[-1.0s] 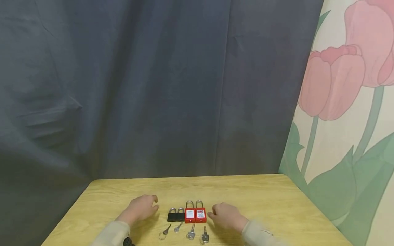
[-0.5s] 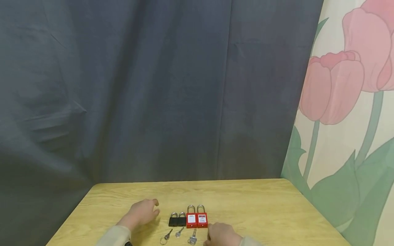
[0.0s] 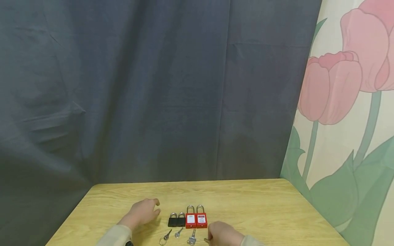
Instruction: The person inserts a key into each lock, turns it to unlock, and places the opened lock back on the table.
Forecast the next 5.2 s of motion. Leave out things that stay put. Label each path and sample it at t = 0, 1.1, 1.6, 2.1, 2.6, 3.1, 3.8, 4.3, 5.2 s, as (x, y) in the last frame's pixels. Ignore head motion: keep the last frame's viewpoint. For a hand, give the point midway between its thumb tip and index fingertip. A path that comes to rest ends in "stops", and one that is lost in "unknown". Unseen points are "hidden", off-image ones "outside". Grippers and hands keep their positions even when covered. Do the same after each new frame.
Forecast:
silver key with ring: hidden (218, 202) (223, 194) (222, 195) (219, 193) (224, 192) (224, 194) (220, 197) (219, 198)

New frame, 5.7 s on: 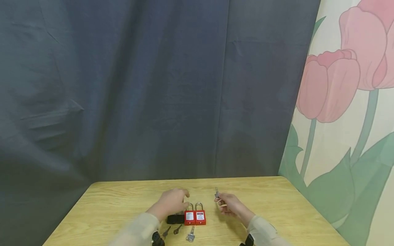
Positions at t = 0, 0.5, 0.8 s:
red padlock: (200, 217) (203, 216) (198, 188)
left hand: (192, 202) (205, 218) (208, 193)

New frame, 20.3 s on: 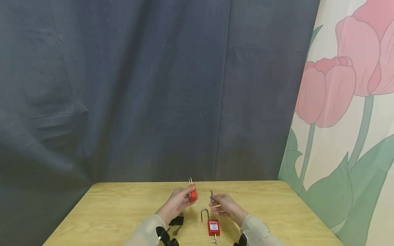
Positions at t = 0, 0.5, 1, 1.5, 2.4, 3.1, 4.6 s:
silver key with ring: (212, 197) (212, 197) (213, 197) (212, 198) (197, 207) stops
right hand: (216, 199) (215, 199) (216, 199) (215, 200) (200, 210) (198, 212) (198, 206)

